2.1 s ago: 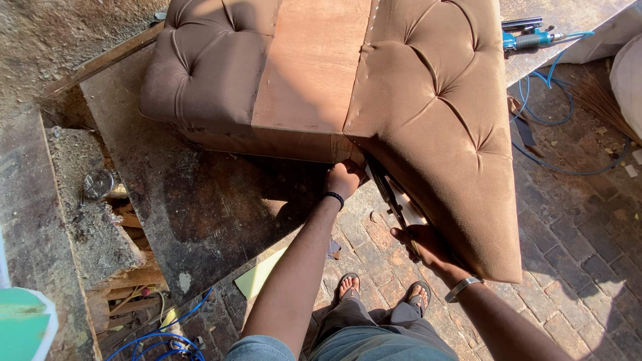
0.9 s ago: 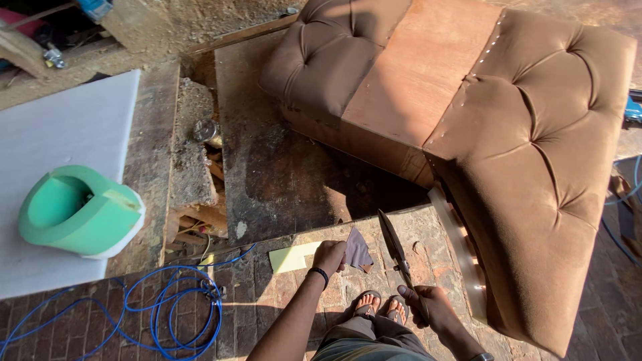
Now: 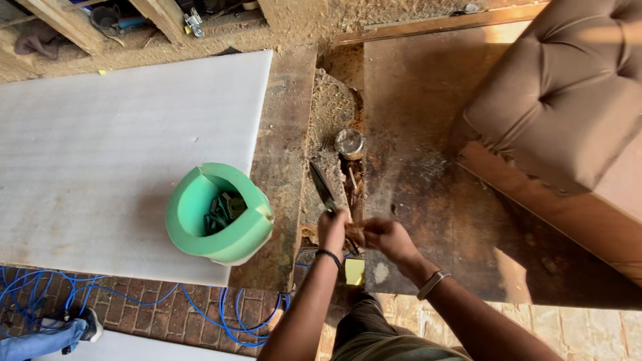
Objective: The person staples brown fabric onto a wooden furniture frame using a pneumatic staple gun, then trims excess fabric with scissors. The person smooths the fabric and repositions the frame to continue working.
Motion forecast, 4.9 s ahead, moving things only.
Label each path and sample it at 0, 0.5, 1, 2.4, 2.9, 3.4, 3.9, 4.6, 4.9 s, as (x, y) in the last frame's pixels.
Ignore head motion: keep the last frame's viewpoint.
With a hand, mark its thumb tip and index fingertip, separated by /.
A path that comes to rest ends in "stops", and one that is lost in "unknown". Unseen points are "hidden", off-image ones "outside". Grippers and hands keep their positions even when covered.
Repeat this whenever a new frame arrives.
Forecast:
wooden furniture frame with tufted brown fabric: (587, 135) (587, 135) (587, 135) outside outside outside outside outside outside
large metal scissors: (333, 206) (271, 175) hidden (276, 180) (276, 180) hidden hidden hidden hidden
left hand: (345, 211)/(342, 214) (290, 179)/(269, 178) (424, 240)/(425, 227) (521, 348)/(521, 341) (460, 174)/(453, 173) (441, 93)/(441, 100) (435, 154)/(442, 163) outside outside
right hand: (364, 234)/(360, 233) (413, 263)/(408, 266) outside outside outside outside outside outside outside

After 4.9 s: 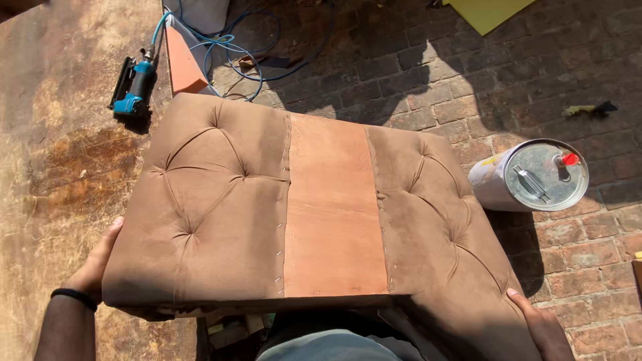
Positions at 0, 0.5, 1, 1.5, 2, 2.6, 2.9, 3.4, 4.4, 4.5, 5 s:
wooden furniture frame with tufted brown fabric: (341, 216) (363, 214) (389, 199) (406, 194) (434, 146) (471, 127) (464, 123) (463, 113) (425, 130) (420, 129) (435, 126)
large white metal can with red cap: (530, 178) (530, 178) (530, 178) (530, 178) (530, 178) (530, 178) (559, 184) (544, 179) outside outside outside
left hand: (120, 219)/(145, 227) (249, 117)/(244, 138) (303, 99)/(295, 118) (341, 72)/(335, 79) (472, 222)/(472, 205) (542, 216)/(523, 186) (546, 214)/(529, 188) (569, 185)/(554, 174) (509, 200)/(505, 194) (505, 200)/(499, 187) (521, 186)/(495, 171)
right hand: (510, 290)/(516, 313) (487, 299)/(489, 327) (481, 279)/(476, 303) (451, 338)/(491, 344) (475, 221)/(488, 214) (540, 200)/(529, 196) (534, 209)/(541, 206) (517, 194)/(520, 187) outside outside (603, 168)/(596, 162)

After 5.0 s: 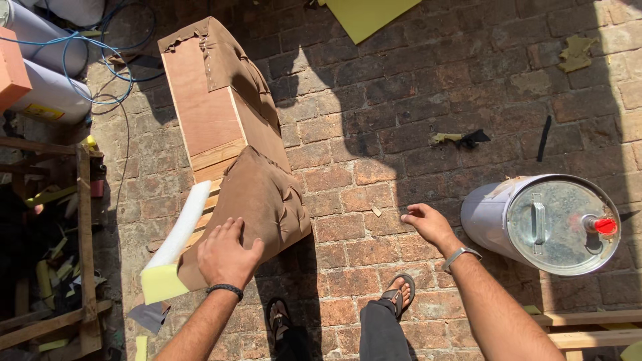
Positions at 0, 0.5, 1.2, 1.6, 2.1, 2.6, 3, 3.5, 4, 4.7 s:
wooden furniture frame with tufted brown fabric: (231, 155) (252, 180) (296, 169) (325, 180) (301, 245) (290, 358) outside outside (352, 357) (353, 302)
left hand: (256, 242)/(240, 221) (294, 335)/(289, 306) (235, 317)/(238, 308) (239, 309)/(248, 299) (140, 318)/(154, 315) (138, 344)/(147, 345) (164, 336)/(172, 298) (257, 276)/(267, 258) (388, 231)/(391, 192) (350, 169)/(340, 138)
right hand: (404, 217)/(408, 208) (245, 275)/(247, 251) (239, 259)/(246, 239) (259, 254)/(267, 234) (189, 271)/(212, 254) (209, 311)/(233, 304) (189, 336)/(219, 346) (232, 308)/(258, 312) (284, 267)/(305, 263) (277, 195)/(316, 203)

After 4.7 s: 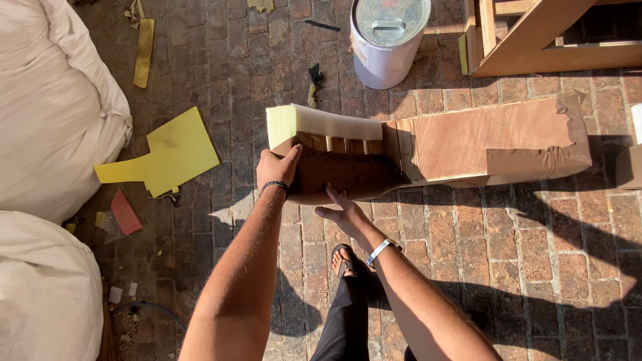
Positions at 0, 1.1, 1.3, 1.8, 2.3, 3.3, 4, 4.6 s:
wooden furniture frame with tufted brown fabric: (416, 150) (421, 189) (421, 189) (421, 189) (421, 189) (421, 189) hidden hidden
left hand: (301, 146)/(276, 156) outside/(333, 360) outside outside/(323, 358) outside outside outside outside
right hand: (316, 211)/(330, 184) (545, 346)/(535, 330) outside/(547, 353) outside outside outside/(366, 351) outside outside

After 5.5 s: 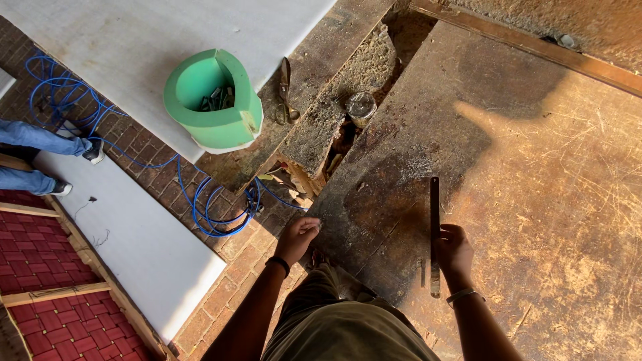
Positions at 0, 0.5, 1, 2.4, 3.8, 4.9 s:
steel ruler: (435, 237) (357, 151) hidden hidden hidden hidden
small jar with metal lid: (361, 108) (361, 108) (366, 113) (337, 165) (325, 162) (325, 162)
left hand: (317, 229)/(318, 221) (294, 184)/(298, 181) (275, 187)/(280, 187) (320, 192)/(326, 190) (387, 300)/(391, 294) outside
right hand: (437, 238)/(441, 228) (375, 170)/(385, 154) (361, 135)/(373, 103) (333, 191)/(347, 149) (420, 350)/(432, 346) outside

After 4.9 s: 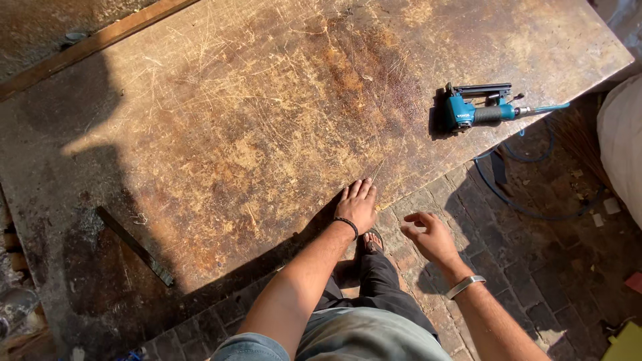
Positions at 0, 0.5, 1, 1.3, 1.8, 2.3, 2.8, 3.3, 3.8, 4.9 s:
small pointed wood scrap: (374, 178) (308, 204) (272, 230) (234, 288) outside outside outside outside outside outside
left hand: (373, 210)/(373, 185) (320, 233)/(311, 212) (280, 238)/(279, 229) (258, 271)/(259, 269) (163, 320)/(159, 321) (64, 347)/(50, 358) outside outside outside outside
right hand: (401, 228)/(405, 219) (355, 190)/(353, 181) (315, 219)/(304, 212) (255, 255)/(244, 250) (159, 307)/(163, 305) (56, 323)/(77, 335) outside/(5, 338) outside outside outside

